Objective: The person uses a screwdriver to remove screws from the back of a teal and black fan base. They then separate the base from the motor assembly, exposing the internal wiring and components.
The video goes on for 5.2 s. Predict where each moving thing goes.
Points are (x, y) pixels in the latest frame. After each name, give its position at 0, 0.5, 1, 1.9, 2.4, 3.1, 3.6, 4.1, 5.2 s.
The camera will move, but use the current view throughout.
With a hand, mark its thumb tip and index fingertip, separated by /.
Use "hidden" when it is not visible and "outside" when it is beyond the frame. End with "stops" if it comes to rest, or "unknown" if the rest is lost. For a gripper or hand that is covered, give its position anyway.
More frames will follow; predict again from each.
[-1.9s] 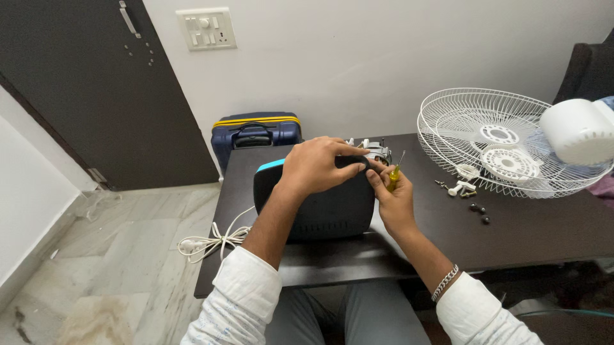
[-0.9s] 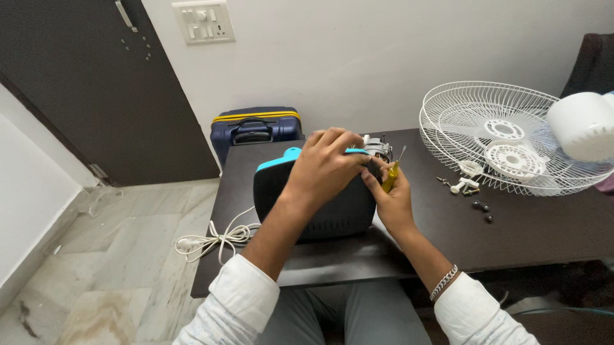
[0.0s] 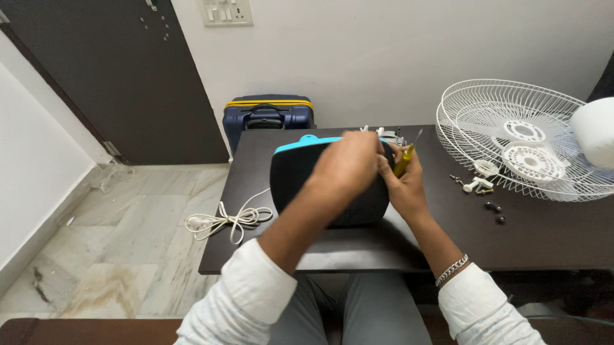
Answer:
teal and black fan base: (329, 183) (344, 183) (344, 186) (339, 186) (341, 188) (345, 185) (346, 185) (345, 186) (349, 182)
yellow-handled screwdriver: (405, 159) (426, 154) (331, 137) (329, 151) (330, 151) (334, 149) (338, 150) (339, 147) (329, 183)
black rubber foot with screw: hidden (289, 170) (285, 171) (286, 160) (289, 157) (294, 156) (298, 155) stops
left hand: (380, 160)/(374, 156) (286, 174)/(288, 166) (282, 176)/(281, 168) (286, 162)/(286, 159) (290, 162)/(286, 156) (297, 159)/(297, 137) (300, 159)/(303, 144) (305, 165)/(301, 145) (304, 164)/(301, 147)
right hand: (377, 159)/(385, 148) (393, 151)/(405, 137) (316, 157)/(336, 142) (313, 158)/(324, 146) (314, 159)/(325, 150) (317, 156)/(325, 146) (320, 155)/(328, 145) (325, 153)/(327, 133) (323, 185)/(325, 169)

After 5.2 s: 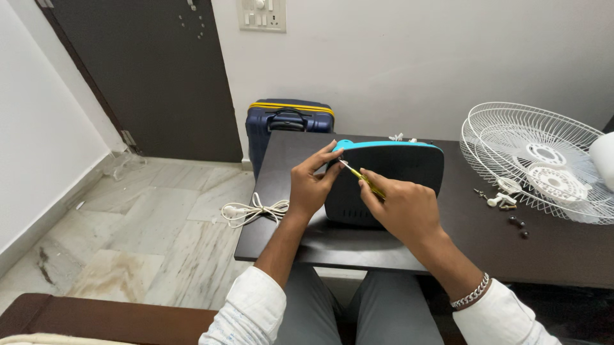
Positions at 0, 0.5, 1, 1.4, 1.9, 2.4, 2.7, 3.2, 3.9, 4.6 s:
yellow-handled screwdriver: (367, 182) (364, 177) (354, 174) (339, 177) (331, 182) (341, 180) (337, 178) (346, 177) (340, 173) (337, 176)
right hand: (363, 183)/(364, 170) (360, 180)/(362, 170) (344, 175)/(362, 163) (338, 191)/(340, 178) (339, 200)/(327, 191) (340, 205)/(333, 191) (336, 202)/(324, 196) (342, 192)/(333, 184) (338, 199)/(333, 188) (336, 204)/(325, 195)

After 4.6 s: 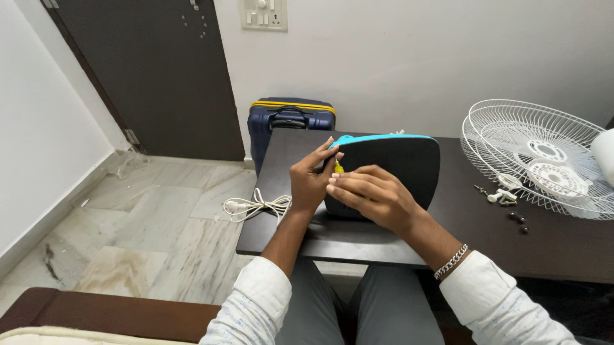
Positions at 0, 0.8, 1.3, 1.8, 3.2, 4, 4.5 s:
yellow-handled screwdriver: (339, 170) (346, 176) (340, 168) (339, 164) (339, 163) (342, 171) (349, 181)
right hand: (337, 197)/(327, 188) (340, 189)/(333, 185) (340, 186)/(334, 179) (331, 191)/(326, 177) (339, 185)/(334, 171) (330, 193)/(329, 182) (343, 189)/(332, 189)

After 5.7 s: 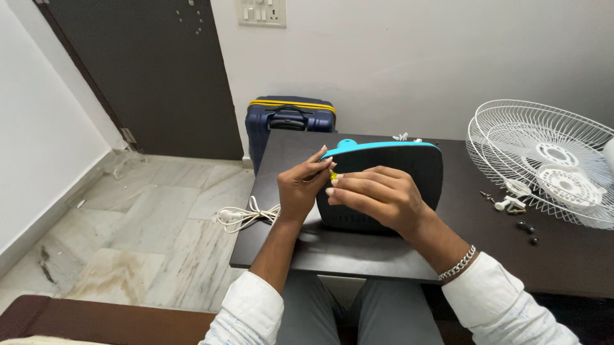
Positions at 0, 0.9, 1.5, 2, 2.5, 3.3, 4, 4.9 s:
yellow-handled screwdriver: (335, 178) (331, 189) (330, 187) (335, 185) (334, 191) (425, 180) (542, 220) (531, 235)
black rubber foot with screw: hidden hidden hidden hidden (332, 164) hidden hidden (318, 164)
left hand: (330, 170)/(330, 160) (332, 170)/(329, 155) (332, 168)/(328, 156) (333, 169)/(331, 157) (335, 171)/(330, 152) (331, 169)/(324, 161) (361, 162)/(354, 156) (463, 216)/(460, 214)
right hand: (331, 203)/(332, 191) (328, 208)/(314, 203) (332, 204)/(316, 200) (329, 199)/(320, 195) (330, 211)/(328, 204) (407, 176)/(415, 172) (524, 217)/(535, 215) (515, 238)/(527, 230)

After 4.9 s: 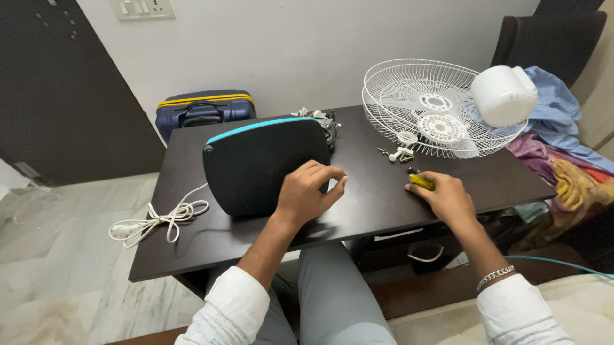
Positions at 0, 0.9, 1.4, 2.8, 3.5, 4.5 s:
teal and black fan base: (267, 168) (269, 174) (254, 177) (253, 182) (254, 183) (248, 184)
yellow-handled screwdriver: (420, 181) (364, 174) (340, 158) (325, 150) (321, 142) (320, 150)
black rubber foot with screw: hidden (348, 175) (314, 157) (296, 148) (301, 145) (293, 150)
left hand: (345, 178)/(342, 177) (306, 143)/(304, 121) (287, 145)/(287, 126) (288, 150)/(287, 131) (289, 153)/(288, 133) (294, 155)/(294, 146)
right hand: (407, 187)/(418, 178) (350, 179)/(351, 171) (325, 164)/(321, 154) (306, 152)/(307, 148) (306, 148)/(304, 142) (302, 150)/(297, 141)

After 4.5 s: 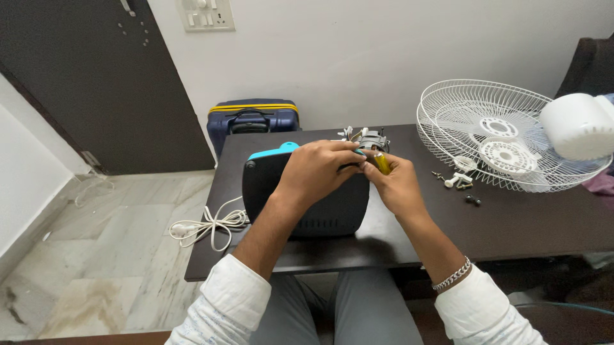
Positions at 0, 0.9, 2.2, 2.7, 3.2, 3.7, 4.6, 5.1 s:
yellow-handled screwdriver: (382, 164) (375, 162) (401, 193) (383, 196) (384, 192) (378, 174) (373, 178) (373, 179)
right hand: (363, 162)/(357, 153) (363, 169)/(368, 148) (381, 178)/(389, 176) (368, 185)/(375, 179) (370, 182)/(373, 174) (361, 181)/(371, 154) (364, 187)/(360, 183) (362, 189)/(362, 187)

